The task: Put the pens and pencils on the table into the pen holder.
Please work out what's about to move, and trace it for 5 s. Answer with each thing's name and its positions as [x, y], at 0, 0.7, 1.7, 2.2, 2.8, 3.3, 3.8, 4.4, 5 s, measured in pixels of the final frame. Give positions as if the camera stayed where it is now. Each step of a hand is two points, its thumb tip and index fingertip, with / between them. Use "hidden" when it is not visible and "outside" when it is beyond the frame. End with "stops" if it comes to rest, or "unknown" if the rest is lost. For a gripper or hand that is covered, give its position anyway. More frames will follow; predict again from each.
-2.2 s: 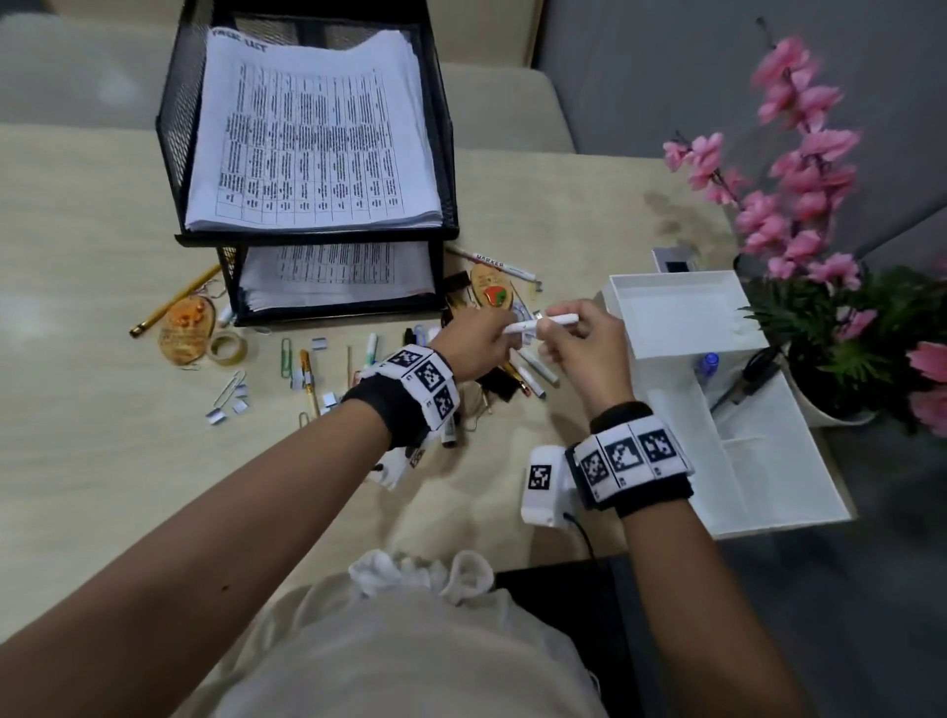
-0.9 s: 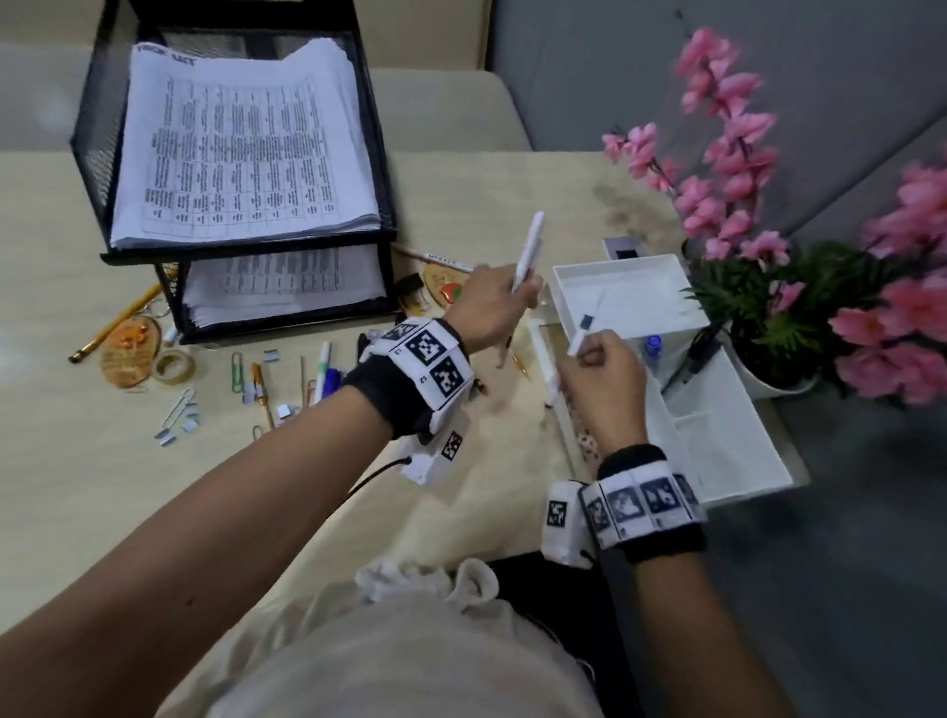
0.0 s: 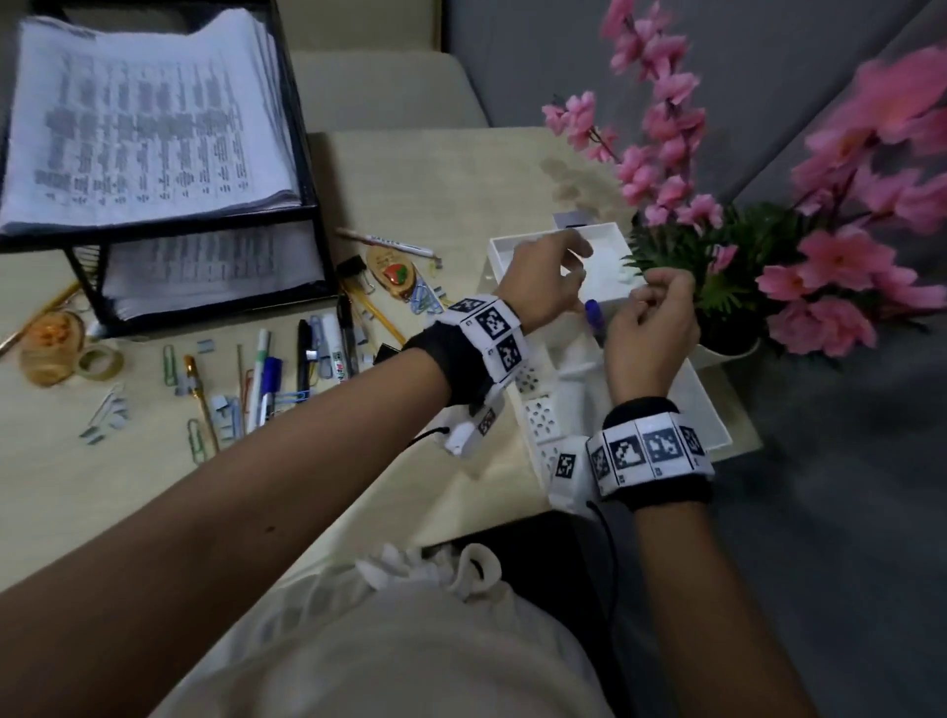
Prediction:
white pen with black lettering: [388, 243] [388, 243] [388, 243] [388, 243] [386, 243] [396, 244] [350, 315] [326, 355] [324, 279]
yellow pencil: [374, 311] [374, 311] [374, 311] [374, 311] [374, 311] [374, 311] [374, 311] [378, 334] [302, 381]
white marker with green label: [334, 346] [334, 346] [334, 346] [334, 346] [334, 346] [334, 346] [334, 346] [334, 346] [338, 368]
left hand: [571, 269]/[585, 257] [537, 338]/[529, 341] [620, 295]/[633, 306] [632, 287]/[636, 266] [351, 306]/[362, 312] [298, 323]/[312, 329] [321, 279]/[326, 286] [313, 319]/[321, 323] [320, 287]/[341, 311]
right hand: [644, 307]/[644, 278] [621, 413]/[617, 401] [611, 408]/[601, 405] [672, 346]/[670, 343] [430, 264]/[415, 257] [419, 256]/[419, 256] [369, 326]/[365, 329] [393, 351]/[388, 359] [357, 392]/[365, 400]

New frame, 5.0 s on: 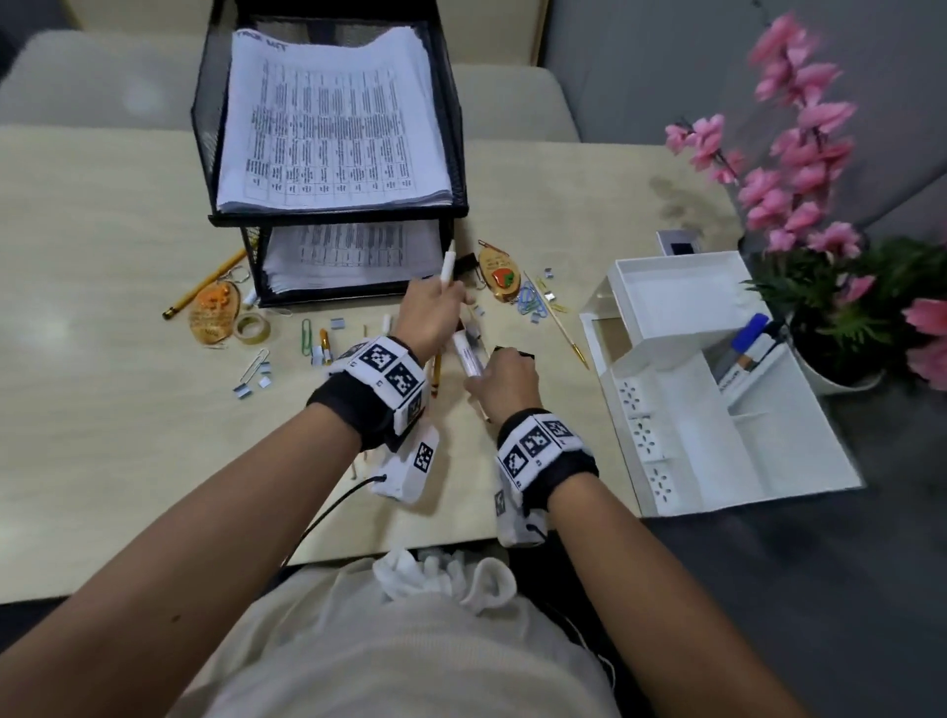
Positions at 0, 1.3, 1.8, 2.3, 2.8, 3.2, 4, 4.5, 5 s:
white pen with black lettering: [447, 274] [788, 329] hidden hidden hidden hidden hidden hidden hidden
yellow pencil: [436, 363] [793, 351] [782, 321] stops
white marker with green label: [468, 355] [853, 361] [775, 376] [772, 351] [766, 362] stops
thin pale paintbrush: [559, 321] [559, 321] [559, 321] [559, 321] [549, 298] [554, 291] [488, 315] [418, 315] [337, 295]
wooden paintbrush with orange bristles: [326, 346] [326, 346] [326, 346] [326, 346] [326, 346] [326, 346] [356, 294] [377, 258] [346, 287]
left hand: [458, 280]/[476, 304] [790, 344]/[787, 340] [770, 330]/[778, 274] [730, 317]/[750, 276] [467, 314]/[476, 323] [502, 326]/[507, 272] [376, 317]/[392, 335] [397, 285]/[411, 297] [334, 321]/[345, 341]
right hand: [471, 380]/[479, 388] [799, 368]/[802, 368] [795, 377]/[804, 333] [787, 355]/[818, 294] [574, 339]/[569, 335] [559, 334]/[566, 333] [489, 345]/[501, 347] [456, 377]/[451, 368] [419, 432]/[433, 434]

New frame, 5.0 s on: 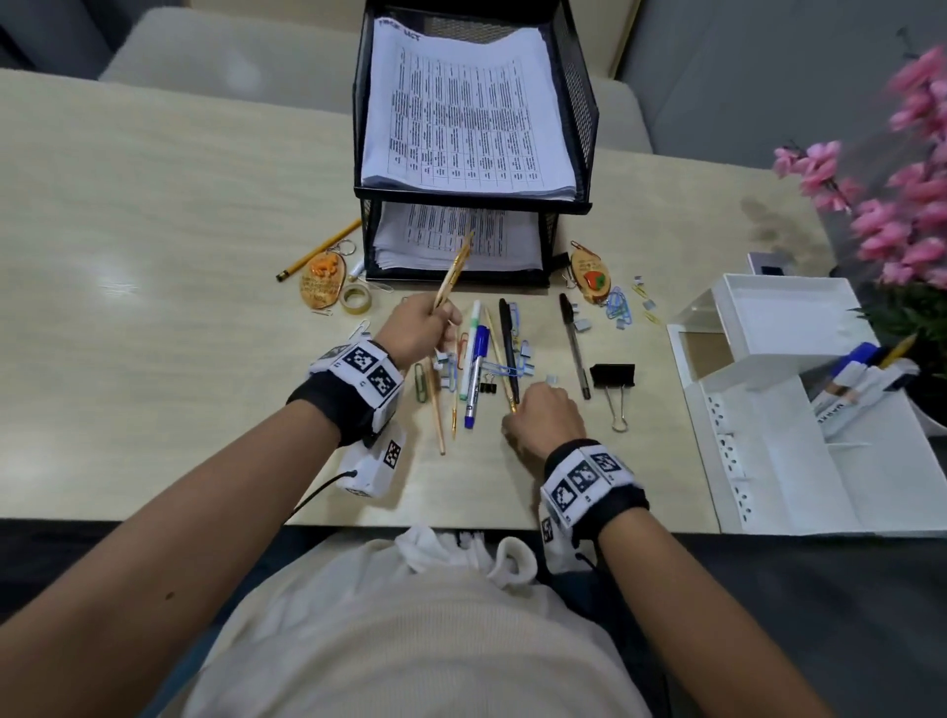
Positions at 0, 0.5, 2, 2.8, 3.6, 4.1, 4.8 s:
thin pale paintbrush: [451, 275] [541, 266] [440, 247] [685, 278] outside outside [899, 479]
wooden paintbrush with orange bristles: [456, 269] [547, 259] [442, 242] [692, 272] outside outside [904, 478]
thin wooden paintbrush: [438, 407] [438, 407] [438, 407] [773, 392] [939, 518] outside [904, 498]
left hand: [444, 300]/[457, 320] [527, 295]/[542, 320] [428, 283]/[438, 299] [683, 307]/[664, 325] outside outside/[946, 447] [901, 442]/[909, 430]
right hand: [507, 417]/[523, 421] [566, 276]/[567, 282] [472, 263]/[464, 262] [738, 396]/[745, 396] outside outside/[946, 502] outside

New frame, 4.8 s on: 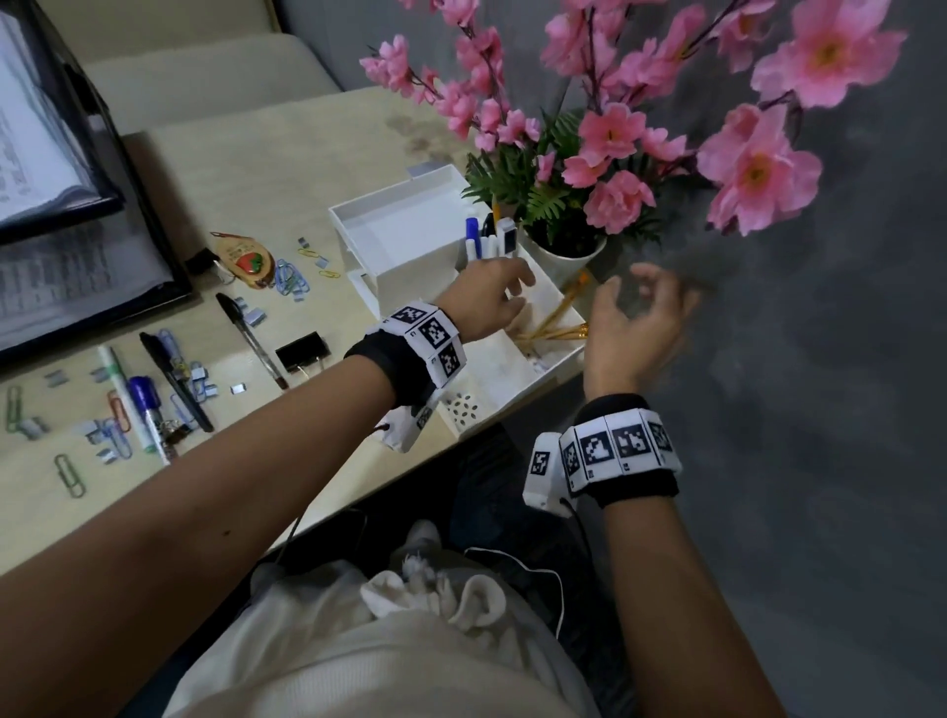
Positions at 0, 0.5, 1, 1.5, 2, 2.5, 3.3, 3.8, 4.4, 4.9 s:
clear pen with black cap: [252, 340] [252, 340] [95, 339] outside outside [15, 441] [205, 276] [464, 191] [500, 250] [472, 213]
black pen: [176, 380] [176, 380] [176, 380] [173, 372] [24, 406] [44, 437] [215, 275] [471, 191] [505, 252] [518, 261]
blue-capped marker: [151, 415] [151, 415] [151, 415] [151, 415] [142, 426] [46, 421] [226, 287] [486, 201] [505, 231] [519, 254]
white and green pen: [126, 397] [126, 397] [126, 397] [126, 397] [126, 397] [126, 397] [334, 273] [533, 259] [527, 272] [523, 284]
left hand: [518, 293]/[529, 278] [202, 355]/[218, 363] [116, 334]/[133, 355] outside outside [15, 396]/[33, 392] [224, 300]/[225, 308] [494, 216]/[480, 204] [512, 277]/[496, 271] [486, 212]/[470, 224]
right hand: [615, 280]/[623, 272] [269, 339]/[276, 328] [152, 374]/[156, 382] [186, 401]/[204, 395] [117, 429]/[131, 435] [50, 440]/[64, 455] [285, 306]/[305, 289] [529, 264]/[534, 247] [515, 242]/[500, 223] [564, 229]/[556, 231]

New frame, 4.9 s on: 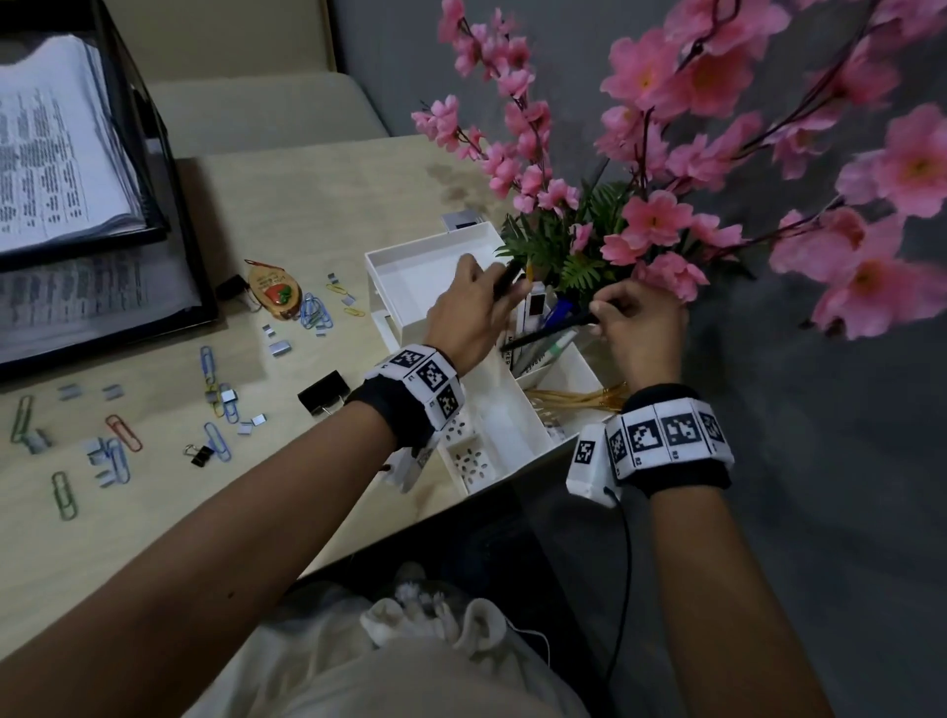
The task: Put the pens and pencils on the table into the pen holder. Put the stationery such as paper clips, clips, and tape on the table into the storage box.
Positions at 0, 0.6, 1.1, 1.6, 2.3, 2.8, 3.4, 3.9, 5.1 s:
clear pen with black cap: [507, 278] [517, 300] [513, 309] stops
black pen: [549, 330] [528, 349] [523, 332] stops
yellow pencil with eraser: outside outside outside outside outside outside outside outside [17, 374]
left hand: [522, 280]/[504, 287] [526, 318]/[514, 283] [459, 319]/[496, 251] outside outside outside outside outside [60, 341]/[67, 347]
right hand: [598, 302]/[590, 306] [551, 324]/[543, 285] [537, 330]/[538, 280] [32, 345]/[20, 342] outside outside outside outside [138, 413]/[143, 433]

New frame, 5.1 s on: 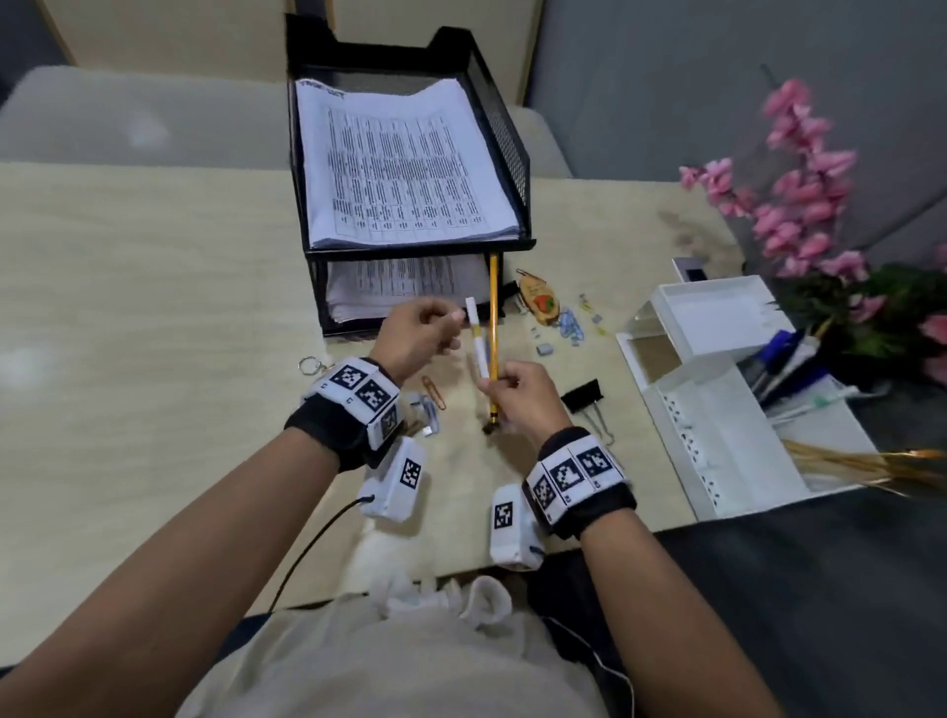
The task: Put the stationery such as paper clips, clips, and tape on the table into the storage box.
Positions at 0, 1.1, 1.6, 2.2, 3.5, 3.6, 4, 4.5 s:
yellow pencil with eraser: [493, 338] [851, 364] [828, 373] hidden [780, 327] stops
white pen with yellow band: [478, 338] [869, 371] [909, 401] hidden hidden hidden hidden hidden
oval wooden keychain with orange figure: hidden [659, 338] [771, 356] [924, 398] [704, 327] [700, 325] [705, 325] [715, 324]
oval wooden keychain with strawberry: [539, 298] [539, 298] [539, 298] [539, 298] [548, 291] [542, 283] [597, 274] [694, 259]
left hand: [456, 314]/[461, 319] [651, 328]/[643, 332] [755, 342]/[745, 340] [854, 347]/[834, 340] [552, 302]/[533, 301] [553, 301]/[525, 286] [564, 316]/[522, 284] [685, 246]/[682, 244]
right hand: [479, 381]/[485, 398] [795, 377]/[795, 381] [793, 389]/[800, 381] [904, 406]/[904, 397] [710, 305]/[689, 288] [699, 325]/[679, 308] [714, 317]/[690, 312] [729, 251]/[734, 230]

